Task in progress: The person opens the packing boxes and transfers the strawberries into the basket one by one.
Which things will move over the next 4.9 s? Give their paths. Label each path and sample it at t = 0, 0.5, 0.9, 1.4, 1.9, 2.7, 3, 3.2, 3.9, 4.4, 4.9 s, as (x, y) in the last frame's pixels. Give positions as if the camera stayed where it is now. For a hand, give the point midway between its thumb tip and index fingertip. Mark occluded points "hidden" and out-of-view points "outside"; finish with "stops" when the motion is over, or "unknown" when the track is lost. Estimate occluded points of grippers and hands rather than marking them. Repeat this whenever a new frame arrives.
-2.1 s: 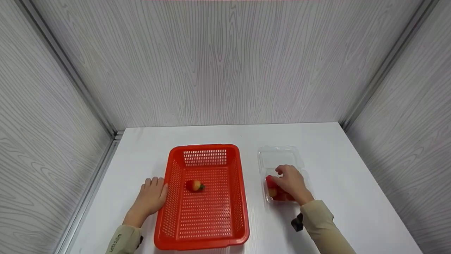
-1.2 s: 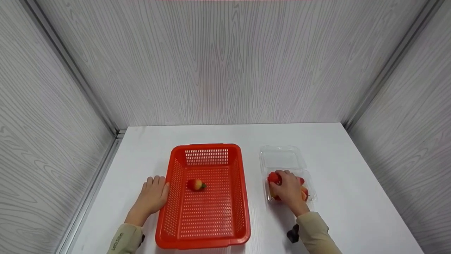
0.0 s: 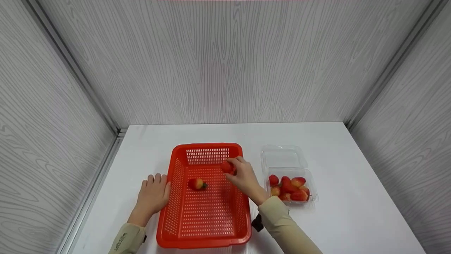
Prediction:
small red strawberry: (227, 167) (224, 173) (222, 182) (221, 186) stops
right hand: (224, 163) (221, 170) (219, 178) (221, 181) (224, 182) (218, 178) (222, 168) (230, 163) (285, 173) (284, 177) (281, 183)

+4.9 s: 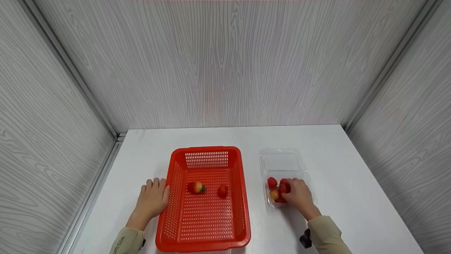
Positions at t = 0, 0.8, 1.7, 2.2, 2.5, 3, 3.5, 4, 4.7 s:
red strawberry with green leaves: (285, 188) (284, 182) (251, 165) (228, 162) (215, 166) (210, 176) (208, 180) (209, 182) (212, 185)
right hand: (279, 186) (279, 181) (247, 163) (223, 159) (210, 164) (208, 174) (208, 178) (206, 177) (206, 166)

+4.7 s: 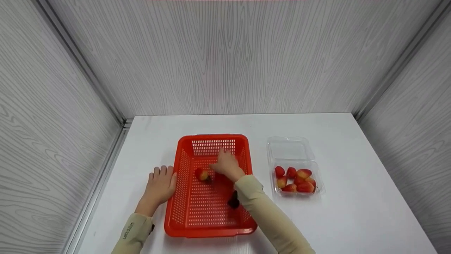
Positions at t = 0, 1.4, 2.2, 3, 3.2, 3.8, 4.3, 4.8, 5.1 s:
large red strawberry with yellow top: (305, 188) hidden hidden hidden hidden (300, 179) (295, 172) (282, 169) (267, 171)
right hand: (212, 154) (290, 163) (291, 177) (295, 183) (297, 183) (296, 179) (290, 171) (273, 165) (259, 169)

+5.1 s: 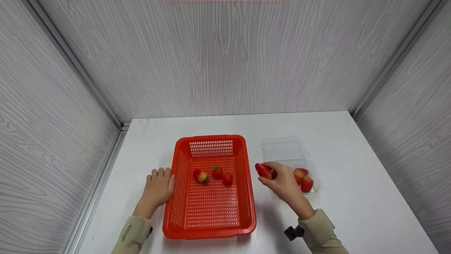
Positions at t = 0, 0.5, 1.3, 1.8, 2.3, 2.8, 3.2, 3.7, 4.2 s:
large red strawberry with yellow top: (264, 171) (239, 182) (228, 200) (227, 207) (227, 212) stops
right hand: (257, 168) (234, 180) (228, 198) (225, 201) (228, 207) stops

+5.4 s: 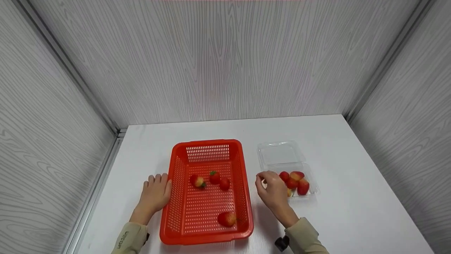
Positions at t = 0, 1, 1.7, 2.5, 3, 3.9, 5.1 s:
red and yellow strawberry: (276, 187) (276, 187) (276, 186) (279, 184) (280, 181) (275, 175) (247, 176)
right hand: (254, 174) (274, 179) (272, 182) (273, 181) (274, 180) (268, 175) (240, 173)

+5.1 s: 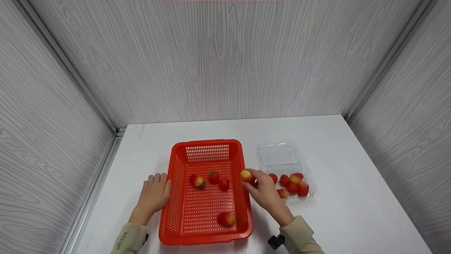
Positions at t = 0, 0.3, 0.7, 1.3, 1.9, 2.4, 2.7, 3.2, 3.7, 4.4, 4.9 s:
red and yellow strawberry: (247, 176) (230, 183) (225, 189) (220, 198) (218, 207) (219, 206) stops
right hand: (240, 174) (226, 179) (220, 188) (219, 196) (218, 205) (218, 203) (217, 200) (223, 190) (246, 170) (276, 172) (277, 178)

